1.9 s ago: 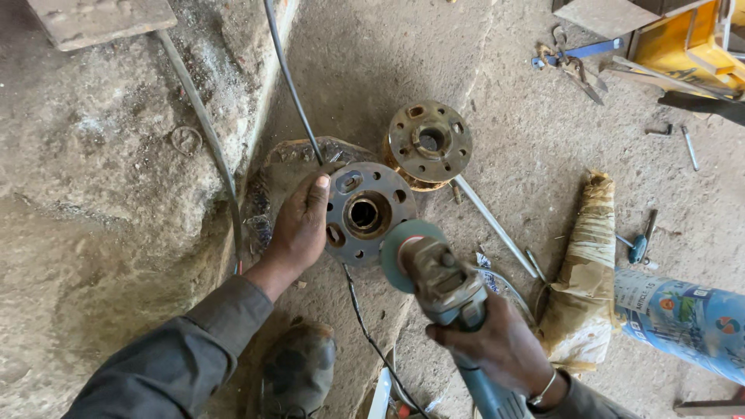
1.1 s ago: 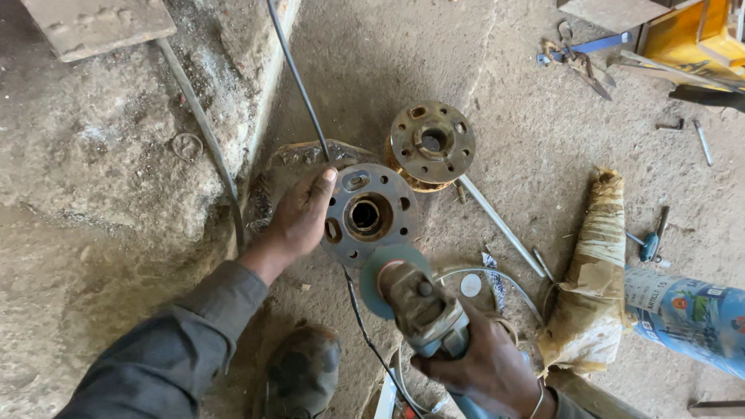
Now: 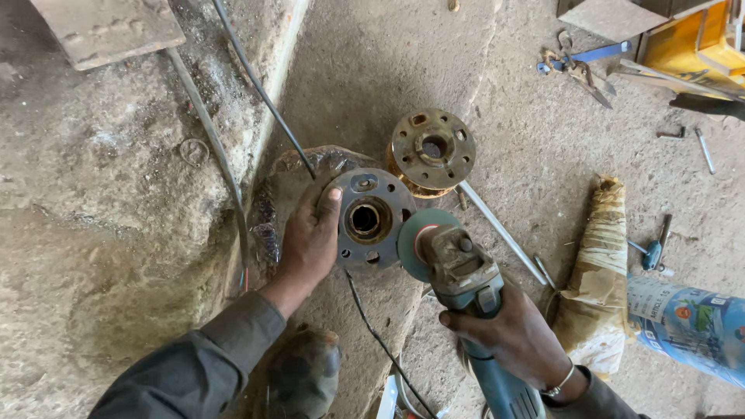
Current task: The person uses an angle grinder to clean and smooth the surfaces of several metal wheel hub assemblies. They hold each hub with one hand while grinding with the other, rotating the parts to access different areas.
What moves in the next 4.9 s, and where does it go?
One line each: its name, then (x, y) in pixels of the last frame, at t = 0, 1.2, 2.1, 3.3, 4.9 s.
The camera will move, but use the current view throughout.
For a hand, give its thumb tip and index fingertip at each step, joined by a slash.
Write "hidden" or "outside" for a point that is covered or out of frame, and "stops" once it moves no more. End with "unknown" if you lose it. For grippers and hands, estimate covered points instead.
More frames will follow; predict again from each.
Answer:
teal angle grinder: (475, 308) (447, 324) (461, 320) outside outside
large grey-faced flanged hub: (367, 219) (368, 217) (369, 218) (395, 47) (395, 47)
left hand: (334, 194)/(339, 177) (359, 174)/(374, 173) (360, 163)/(367, 171) (417, 300)/(415, 256) unknown
right hand: (455, 338)/(450, 321) (434, 357)/(445, 309) (441, 349)/(456, 294) outside/(652, 403) outside

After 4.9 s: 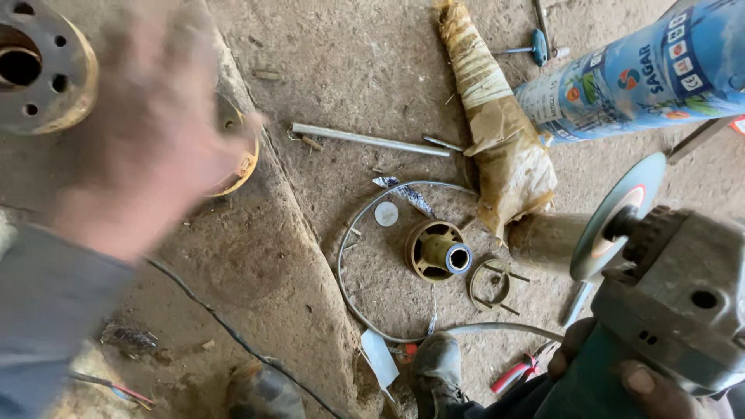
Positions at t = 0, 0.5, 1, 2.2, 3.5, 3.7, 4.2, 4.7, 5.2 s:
teal angle grinder: (646, 332) (653, 311) (459, 268) (368, 280) (369, 290) (364, 272) (368, 281) (352, 235) (367, 312)
rusty spoked hub with long neck: (439, 251) (440, 245) (273, 249) (263, 250) (264, 247) (264, 245) (268, 245) (275, 244) (274, 242)
right hand: (574, 337)/(588, 306) (569, 311)/(580, 284) (445, 296)/(454, 256) (347, 298)/(370, 261) (346, 304)/(370, 264) (345, 289)/(369, 253) (347, 300)/(372, 263) (333, 254)/(356, 224) (347, 325)/(375, 289)

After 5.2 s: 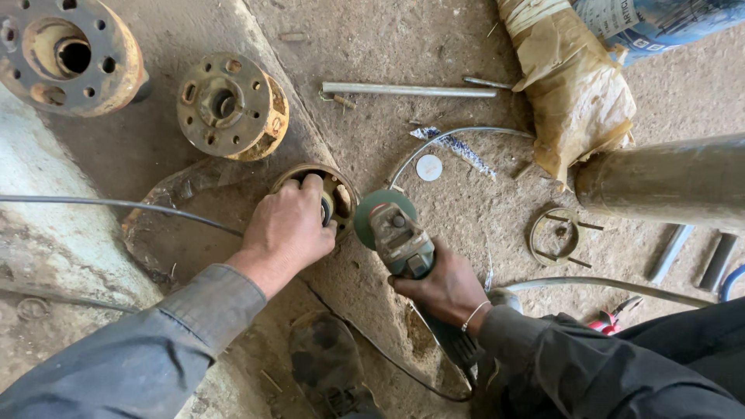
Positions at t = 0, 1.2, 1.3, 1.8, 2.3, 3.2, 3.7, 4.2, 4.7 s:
teal angle grinder: (414, 270) (390, 198) (403, 216) (388, 191) (411, 238) (405, 223) (402, 209) (398, 204) (391, 207)
left hand: (331, 226)/(311, 192) (323, 234)/(316, 186) (328, 230)/(302, 181) (316, 239)/(315, 199) (329, 228)/(309, 194) (335, 235)/(311, 191) (331, 236)/(315, 188) (328, 232)/(308, 176) (324, 232)/(295, 186)
right hand: (394, 282)/(422, 247) (374, 217)/(396, 186) (381, 233)/(405, 205) (369, 212)/(394, 181) (389, 252)/(415, 221) (386, 240)/(410, 211) (383, 231)/(405, 198) (381, 227)/(406, 200) (374, 227)/(400, 196)

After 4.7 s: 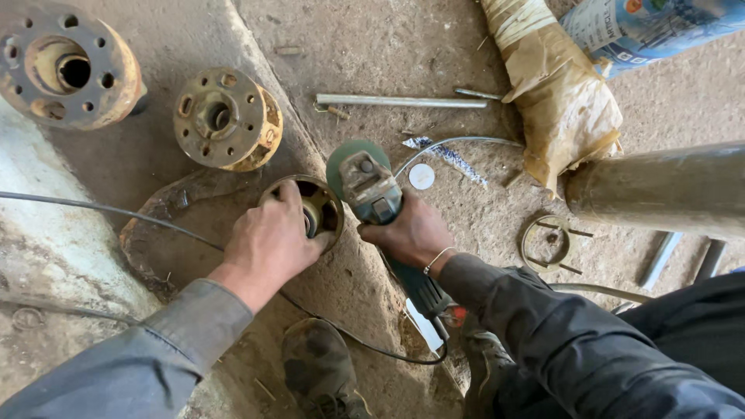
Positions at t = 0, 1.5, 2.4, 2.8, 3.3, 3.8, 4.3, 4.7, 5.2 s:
teal angle grinder: (384, 215) (389, 229) (392, 223) (390, 217) (409, 206) (534, 183) (530, 190) (499, 201) (473, 212)
rusty spoked hub with long neck: (302, 214) (300, 226) (300, 225) (303, 222) (317, 246) (308, 245) (318, 202) (316, 219) (309, 224)
left hand: (317, 240)/(290, 195) (303, 256)/(294, 217) (318, 249)/(308, 212) (312, 254)/(301, 213) (310, 269)/(327, 236) (334, 266)/(340, 230) (336, 249)/(315, 217) (338, 232)/(288, 192) (288, 261)/(259, 233)
right hand: (367, 235)/(393, 205) (369, 248)/(396, 213) (368, 239)/(393, 205) (368, 236)/(394, 202) (384, 224)/(407, 205) (507, 183)/(507, 166) (505, 203)/(502, 189) (477, 215)/(480, 199) (448, 235)/(452, 213)

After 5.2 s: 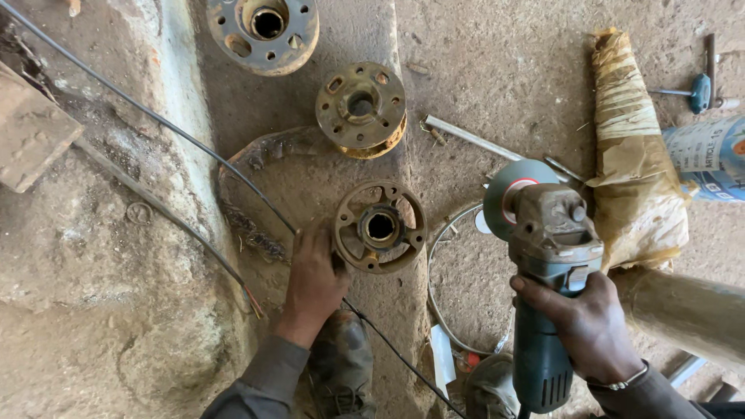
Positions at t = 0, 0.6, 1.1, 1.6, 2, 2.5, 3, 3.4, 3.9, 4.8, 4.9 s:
teal angle grinder: (549, 277) (486, 298) (494, 279) (490, 266) (494, 262) (491, 263) (488, 260) (485, 254) (482, 247) (530, 250) (526, 251)
rusty spoked hub with long neck: (380, 227) (382, 226) (382, 224) (379, 219) (374, 218) (372, 211) (365, 202) (370, 199) (372, 201) (370, 216) (371, 216)
left hand: (348, 253)/(333, 218) (344, 232)/(348, 209) (343, 217)/(349, 201) (346, 199)/(355, 180) (338, 207)/(328, 182) (349, 212)/(318, 189) (328, 198)/(318, 170) (338, 190)/(331, 183) (339, 181)/(340, 168) (353, 223)/(365, 223) (354, 223)/(369, 221)
right hand: (520, 288)/(524, 269) (456, 319)/(480, 289) (458, 298)/(481, 274) (457, 285)/(486, 249) (460, 281)/(489, 253) (459, 280)/(484, 253) (456, 278)/(479, 255) (454, 271)/(475, 245) (452, 264)/(473, 238) (499, 262)/(504, 242) (496, 263)/(499, 242)

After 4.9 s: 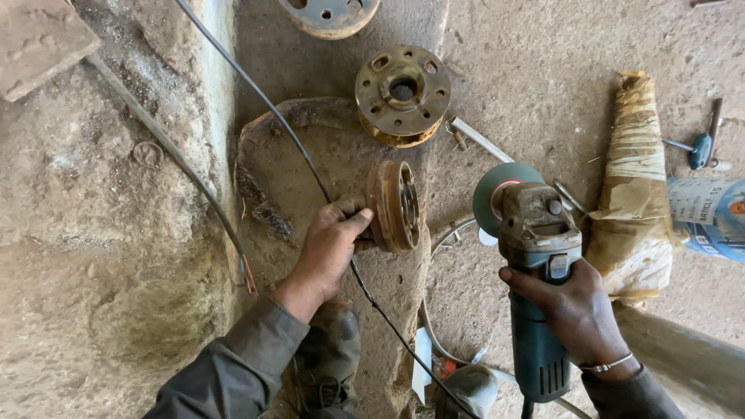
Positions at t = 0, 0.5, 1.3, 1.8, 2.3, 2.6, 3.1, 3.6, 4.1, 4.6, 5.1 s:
teal angle grinder: (538, 270) (540, 271) (562, 270) (573, 268) (570, 257) (571, 284) (579, 276) (535, 294) (512, 299) (508, 280) (517, 278)
brass-coloured flanged hub: (403, 93) (403, 93) (403, 93) (403, 93) (403, 93) (403, 93) (399, 94) (406, 195) (413, 201) (414, 213) (415, 205)
rusty spoked hub with long neck: (388, 207) (384, 208) (386, 208) (394, 223) (83, 238) (37, 252) (55, 254) stops
left hand: (368, 212)/(383, 212) (381, 232)/(391, 220) (356, 237)/(360, 192) (365, 195)/(387, 177) (59, 277)/(56, 184) (71, 297)/(34, 243) (405, 111)/(404, 130) (390, 216)/(389, 240) (402, 238)/(397, 254) (403, 249)/(400, 262) (407, 241)/(400, 249)
right hand: (507, 277)/(511, 257) (516, 275)/(518, 267) (539, 275)/(543, 261) (549, 273)/(553, 260) (548, 263)/(556, 245) (547, 284)/(555, 269) (554, 279)/(554, 272) (501, 300)/(515, 289) (480, 309)/(499, 292) (480, 292)/(502, 272) (489, 287)/(507, 264)

